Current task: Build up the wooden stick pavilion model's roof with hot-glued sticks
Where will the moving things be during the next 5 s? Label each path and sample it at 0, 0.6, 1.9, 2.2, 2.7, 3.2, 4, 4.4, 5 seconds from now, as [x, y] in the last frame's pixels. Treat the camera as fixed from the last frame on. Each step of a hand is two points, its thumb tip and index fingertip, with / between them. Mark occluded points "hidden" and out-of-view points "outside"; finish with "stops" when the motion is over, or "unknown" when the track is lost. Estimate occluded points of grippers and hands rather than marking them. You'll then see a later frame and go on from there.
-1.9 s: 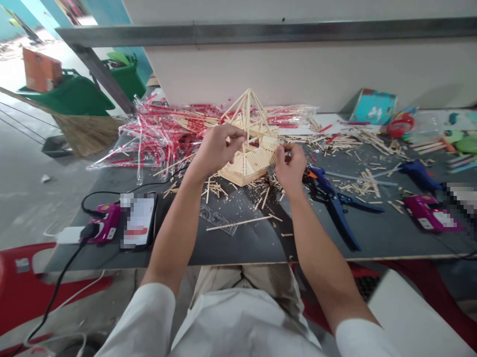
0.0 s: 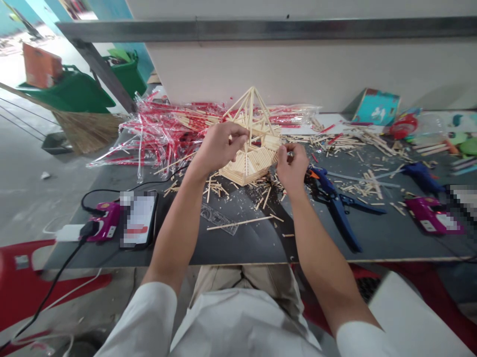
wooden stick pavilion model: [250, 146] [250, 146] [250, 146] [250, 146] [250, 146] [243, 146] [242, 146] [235, 146] [237, 143]
left hand: [246, 138]/[248, 143] [245, 139]/[248, 142] [245, 142]/[249, 138] [232, 137]/[238, 130] [209, 162]/[210, 153] [217, 169]/[211, 150] [217, 172]/[211, 152] [207, 170]/[206, 154] [202, 160]/[202, 153]
right hand: [282, 145]/[281, 150] [282, 145]/[281, 151] [282, 146]/[281, 151] [283, 144]/[282, 150] [279, 145]/[281, 155] [272, 151]/[278, 164] [268, 155]/[274, 168] [263, 159]/[264, 170] [252, 187]/[258, 182]

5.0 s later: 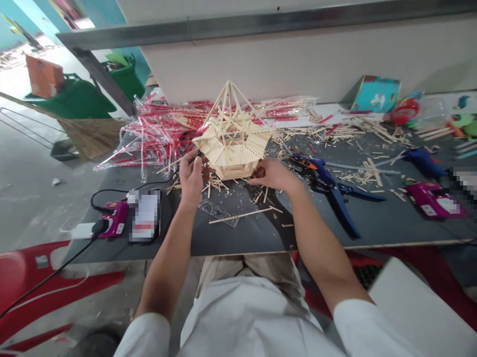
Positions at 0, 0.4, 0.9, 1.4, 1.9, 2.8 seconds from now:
left hand: [200, 157]/[200, 151] [203, 157]/[213, 158] [236, 171]/[229, 170] [230, 171]/[226, 175] [227, 169]/[222, 173] [231, 172]/[228, 169]
right hand: [251, 181]/[256, 176] [250, 177]/[256, 177] [251, 177]/[255, 174] [256, 175]/[258, 178] [267, 157]/[268, 162] [263, 163]/[266, 161]

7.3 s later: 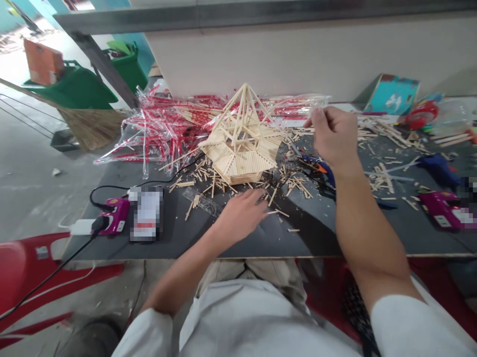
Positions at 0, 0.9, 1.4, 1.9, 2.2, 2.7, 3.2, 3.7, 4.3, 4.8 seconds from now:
clear plastic stencil ruler: [204, 203] [221, 211] [273, 184] [272, 158] [255, 152] [257, 149] [258, 146] stops
left hand: [263, 209]/[261, 205] [209, 200]/[216, 204] [242, 182]/[253, 181] [261, 158]/[262, 152] [220, 154]/[217, 153] [230, 154]/[222, 161] stops

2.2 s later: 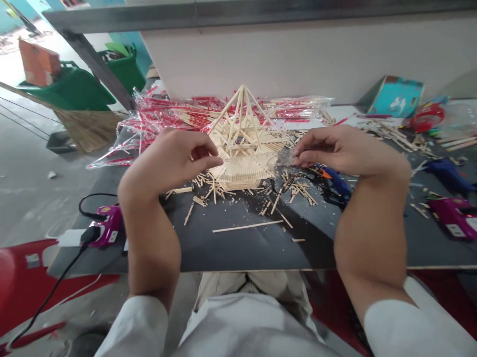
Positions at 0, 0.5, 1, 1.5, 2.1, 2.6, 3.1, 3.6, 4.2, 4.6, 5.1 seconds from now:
clear plastic stencil ruler: [258, 159] [259, 154] [261, 151] [262, 150] [261, 150] [261, 150] [262, 160] [273, 192] [283, 221] [282, 213] [277, 223]
left hand: [219, 161]/[216, 159] [231, 160]/[222, 167] [232, 158]/[222, 164] [232, 158]/[221, 164] [232, 158]/[221, 164] [231, 157]/[221, 164] [232, 164]/[222, 171] [235, 184]/[227, 188] [254, 197]/[256, 196] [250, 188]/[251, 189] [257, 195]/[255, 194]
right hand: [296, 159]/[296, 159] [292, 155]/[292, 153] [295, 150]/[295, 148] [294, 150]/[295, 147] [295, 149]/[296, 146] [296, 149]/[296, 146] [294, 171]/[295, 170] [299, 199]/[299, 200] [277, 202]/[275, 205] [271, 193]/[270, 190] [256, 200]/[257, 199]

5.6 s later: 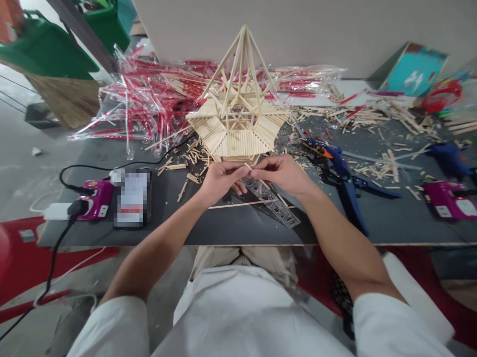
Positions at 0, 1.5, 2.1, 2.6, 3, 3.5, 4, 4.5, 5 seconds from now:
clear plastic stencil ruler: [272, 202] [269, 201] [267, 198] [263, 198] [260, 195] [260, 195] [252, 189] hidden hidden
left hand: [251, 169]/[253, 170] [250, 166]/[248, 172] [248, 163]/[246, 171] [248, 164]/[246, 171] [247, 164]/[246, 171] [248, 164]/[246, 171] [249, 176]/[251, 167] [244, 183]/[247, 182] [239, 184]/[247, 183]
right hand: [248, 177]/[252, 174] [254, 174]/[256, 182] [255, 179]/[257, 179] [256, 180]/[260, 182] [255, 181]/[261, 182] [256, 180]/[262, 183] [260, 181]/[264, 183] [257, 185]/[260, 187] [257, 186]/[262, 188]

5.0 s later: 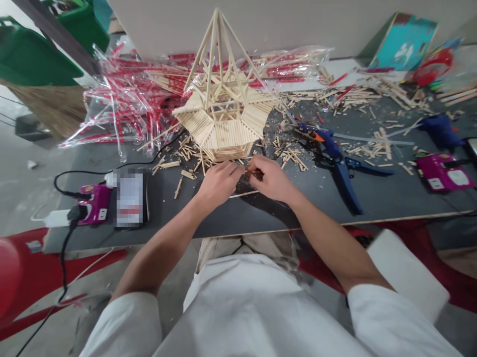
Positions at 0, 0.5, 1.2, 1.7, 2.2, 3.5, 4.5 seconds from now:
short wooden stick: [250, 172] [250, 171] [250, 162] [247, 158] [250, 156] [256, 160] [254, 161]
blue-handled cutting shears: [341, 166] [341, 166] [343, 169] [342, 184] [341, 204] [265, 183] [262, 181]
left hand: [233, 175]/[241, 174] [237, 175]/[241, 174] [233, 169]/[242, 167] [234, 165]/[237, 165] [239, 167]/[240, 164] [246, 173]/[244, 170] [244, 173]/[241, 173]
right hand: [251, 175]/[255, 176] [251, 176]/[256, 177] [350, 191]/[379, 162] unknown

